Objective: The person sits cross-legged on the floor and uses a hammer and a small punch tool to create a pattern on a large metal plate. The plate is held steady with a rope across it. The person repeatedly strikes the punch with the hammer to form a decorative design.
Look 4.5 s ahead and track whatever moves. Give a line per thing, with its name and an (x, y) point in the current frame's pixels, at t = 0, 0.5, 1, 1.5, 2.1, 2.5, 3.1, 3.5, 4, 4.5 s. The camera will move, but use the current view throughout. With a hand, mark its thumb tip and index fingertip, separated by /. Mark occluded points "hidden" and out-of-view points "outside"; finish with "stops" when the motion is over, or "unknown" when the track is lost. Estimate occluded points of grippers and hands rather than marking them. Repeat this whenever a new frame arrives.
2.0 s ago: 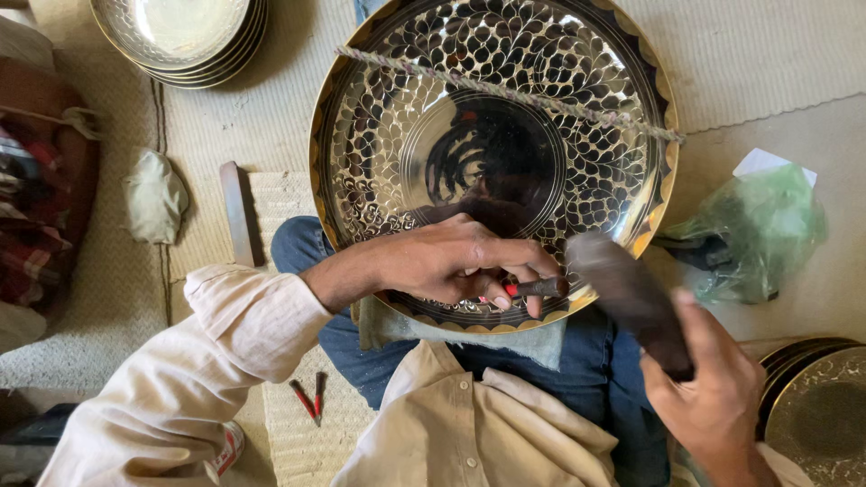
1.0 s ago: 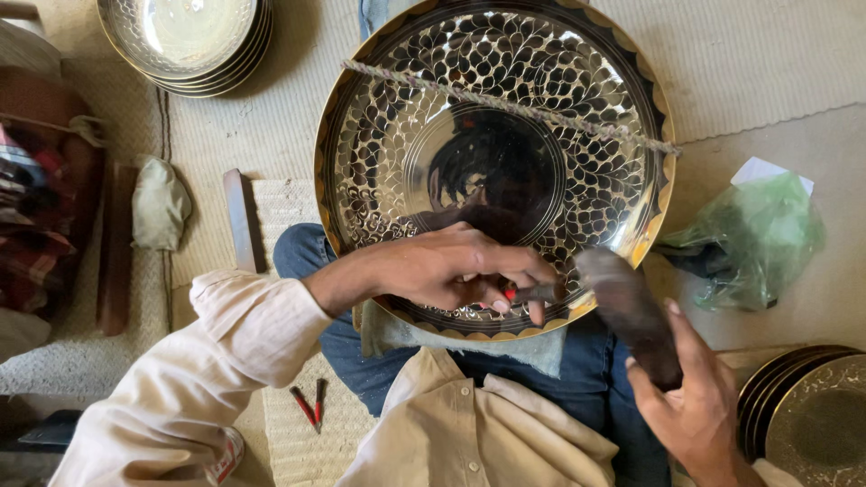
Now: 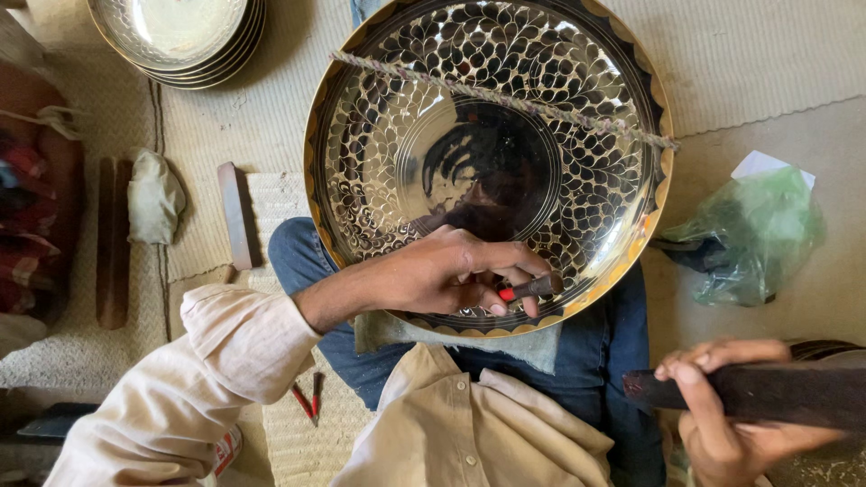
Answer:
dark wooden mallet bar: (751, 392) (653, 296) (676, 269) (637, 274) (635, 279) (646, 283) (743, 320) (741, 240) (631, 233) (648, 217)
metal punch with red band: (526, 288) (529, 277) (527, 277) (527, 276) (525, 279) (526, 282) (488, 257) (500, 265) (511, 274) (491, 257)
left hand: (500, 302)/(552, 278) (493, 292)/(545, 261) (506, 296)/(545, 263) (509, 295)/(543, 258) (504, 296)/(551, 264) (491, 297)/(551, 268) (493, 279)/(503, 230) (486, 288)/(512, 233) (503, 295)/(528, 245) (496, 287)/(492, 236)
right hand: (687, 361)/(849, 366) (634, 350)/(682, 300) (632, 332)/(696, 255) (642, 332)/(681, 252) (637, 332)/(677, 255) (641, 335)/(683, 264) (609, 321)/(675, 289) (644, 312)/(704, 268) (649, 309)/(674, 210) (686, 278)/(728, 193)

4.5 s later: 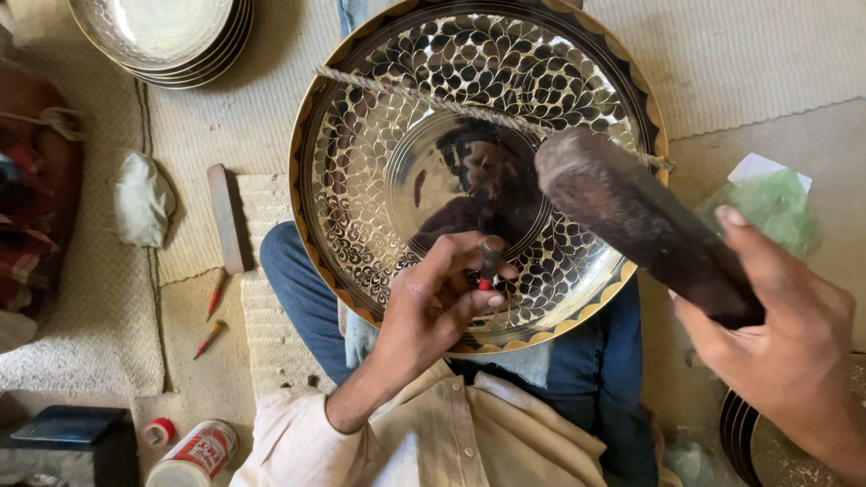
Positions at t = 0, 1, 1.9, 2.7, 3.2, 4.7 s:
dark wooden mallet bar: (649, 227) (617, 216) (616, 243) (675, 212) (806, 164) (579, 239)
metal punch with red band: (489, 265) (495, 267) (498, 269) (468, 257) (490, 264) (486, 273)
left hand: (493, 296)/(490, 245) (484, 293)/(495, 248) (481, 292)/(498, 244) (486, 284)/(466, 240) (492, 289)/(491, 246) (491, 285)/(484, 249)
right hand: (684, 289)/(734, 208) (665, 308)/(639, 205) (675, 311)/(653, 215) (660, 290)/(710, 186) (686, 265)/(704, 237) (669, 279)/(638, 183)

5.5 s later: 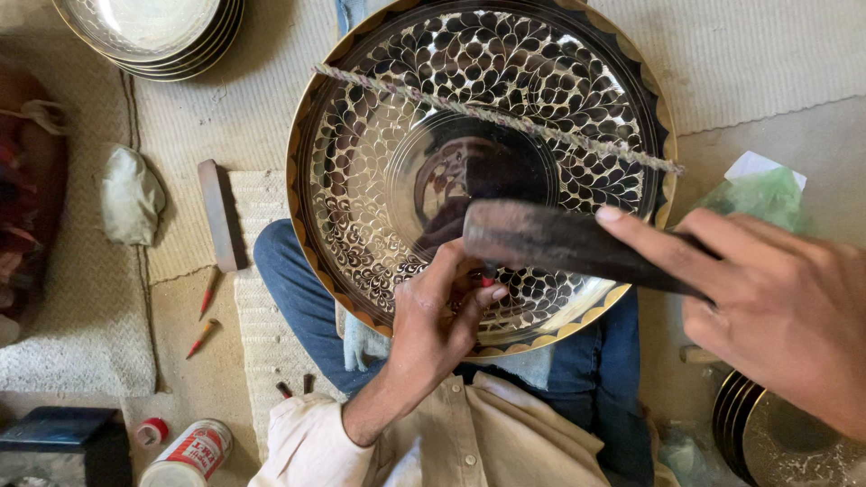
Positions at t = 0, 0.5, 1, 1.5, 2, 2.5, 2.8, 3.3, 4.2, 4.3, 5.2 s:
dark wooden mallet bar: (589, 246) (622, 206) (760, 342) (740, 401) (716, 459) (644, 380) (629, 371) (713, 396) (677, 370) (683, 378) (644, 349)
metal punch with red band: (486, 277) (492, 263) (497, 250) (558, 334) (554, 339) (552, 343) (553, 341) (557, 343) (564, 301) (560, 292) (548, 320)
left hand: (495, 286)/(487, 245) (493, 285)/(490, 242) (493, 264)/(522, 228) (524, 332)/(593, 335) (521, 332)/(585, 344) (524, 343)/(589, 350) (524, 337)/(589, 347) (521, 337)/(584, 349) (516, 299)/(593, 300) (516, 306)/(589, 282) (505, 298)/(585, 319)
right hand: (681, 285)/(644, 193) (679, 284)/(639, 188) (645, 326)/(758, 284) (623, 393)/(698, 395) (624, 405)/(701, 422) (629, 394)/(693, 386) (638, 399)/(686, 386) (657, 404)/(715, 388) (631, 382)/(707, 370) (626, 378)/(701, 375) (644, 389)/(714, 361)

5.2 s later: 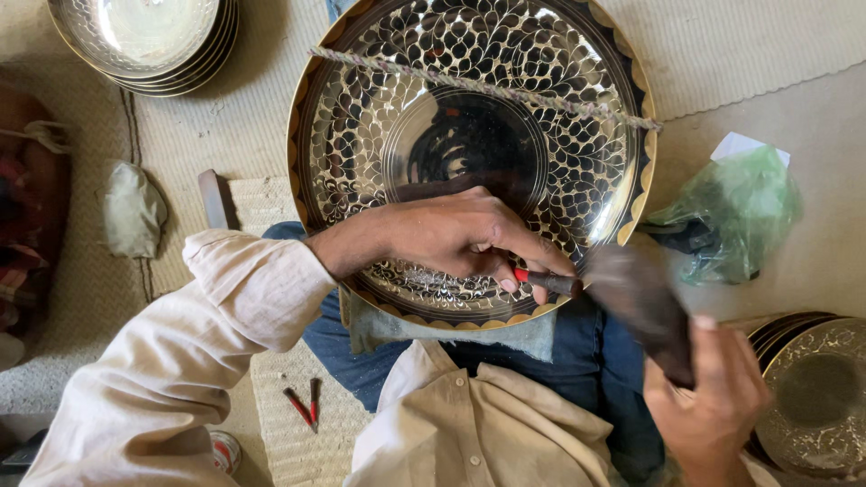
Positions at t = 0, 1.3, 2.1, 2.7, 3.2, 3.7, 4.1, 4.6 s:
dark wooden mallet bar: (645, 311) (773, 344) (684, 233) (571, 209) (569, 187) (569, 215) (568, 217) (575, 191)
metal punch with red band: (544, 280) (551, 276) (464, 236) (468, 247) (468, 230) (467, 245) (466, 243) (470, 228)
left hand: (500, 267)/(579, 271) (502, 261)/(587, 261) (471, 259)/(458, 209) (475, 260)/(460, 215) (478, 250)/(465, 212) (475, 251)/(462, 210) (476, 252)/(465, 212) (479, 250)/(470, 204)
right hand: (651, 354)/(715, 309) (677, 345)/(737, 311) (631, 291)/(675, 241) (676, 233)/(601, 174) (652, 231)/(604, 149) (668, 240)/(598, 168) (663, 245)/(600, 168) (680, 244)/(604, 180)

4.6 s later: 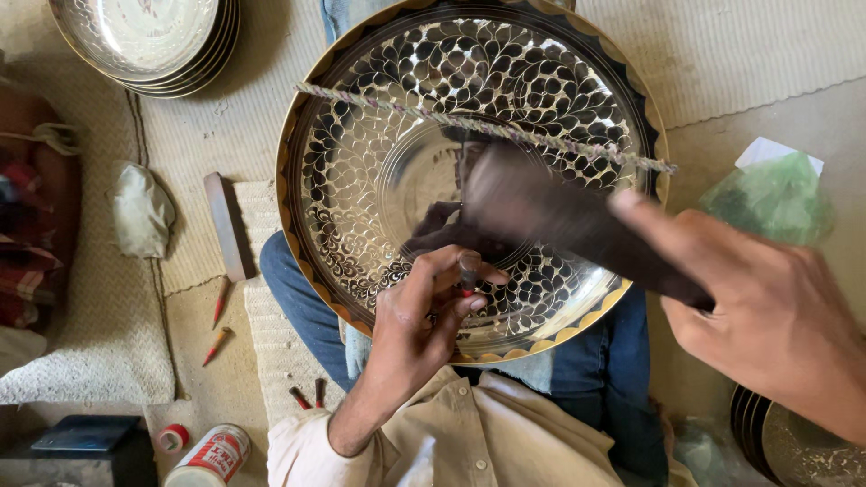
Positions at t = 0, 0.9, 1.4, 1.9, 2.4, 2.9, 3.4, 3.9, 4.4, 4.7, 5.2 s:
dark wooden mallet bar: (585, 226) (611, 216) (648, 205) (673, 157) (567, 247) (597, 200) (585, 240) (586, 231) (745, 377) (760, 363) (767, 441)
metal punch with red band: (468, 275) (459, 273) (470, 269) (462, 265) (462, 275) (467, 265) (470, 274) (473, 269) (509, 302) (531, 341) (531, 358)
left hand: (477, 295)/(468, 252) (470, 294)/(461, 256) (474, 288)/(473, 256) (472, 282)/(464, 246) (470, 282)/(466, 244) (475, 285)/(469, 245) (475, 288)/(480, 245) (474, 287)/(482, 247) (504, 326)/(535, 277) (508, 369)/(562, 339) (501, 371)/(564, 365)
right hand: (692, 290)/(615, 223) (672, 286)/(666, 185) (711, 259)/(718, 200) (661, 270)/(691, 170) (663, 269)/(615, 201) (662, 270)/(623, 195) (670, 283)/(636, 193) (679, 292)/(620, 202) (614, 337)/(726, 309) (641, 379)/(715, 353) (669, 421)/(714, 424)

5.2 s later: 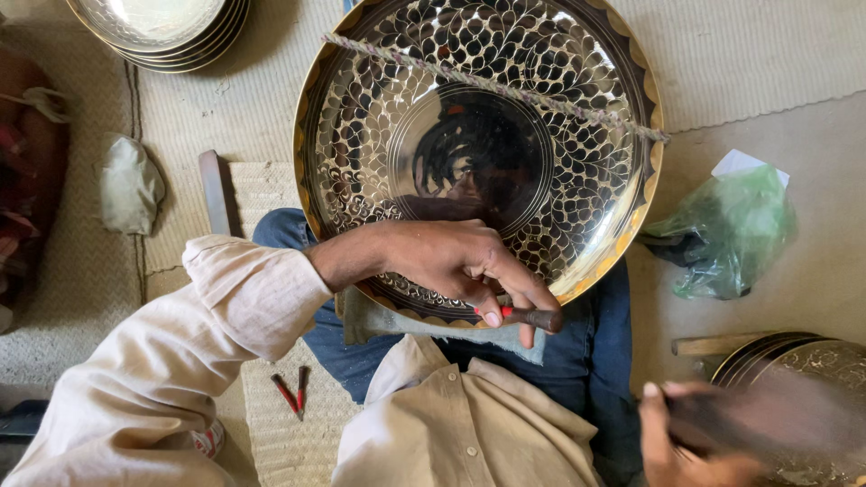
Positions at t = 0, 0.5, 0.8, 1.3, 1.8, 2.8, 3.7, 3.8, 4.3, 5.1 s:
dark wooden mallet bar: (751, 417) (715, 372) (715, 346) (628, 328) (725, 313) (692, 314) (734, 344) (726, 326) (753, 363) (634, 320)
metal punch with red band: (528, 317) (533, 307) (535, 303) (534, 299) (538, 300) (536, 300) (538, 323) (579, 319) (532, 305) (539, 289)
left hand: (498, 330)/(561, 323) (502, 326)/(560, 306) (507, 327)/(558, 302) (499, 316)/(562, 296) (498, 309)/(562, 300) (495, 308)/(559, 302) (514, 368)/(597, 375) (551, 323)/(622, 310) (511, 326)/(565, 297) (516, 315)/(571, 284)
right hand: (657, 402)/(700, 404) (640, 383)/(692, 370) (636, 376)/(708, 343) (651, 373)/(711, 317) (654, 368)/(701, 319) (649, 366)/(682, 312) (600, 314)/(695, 295) (602, 316)/(683, 285) (653, 360)/(747, 327) (631, 370)/(686, 319)

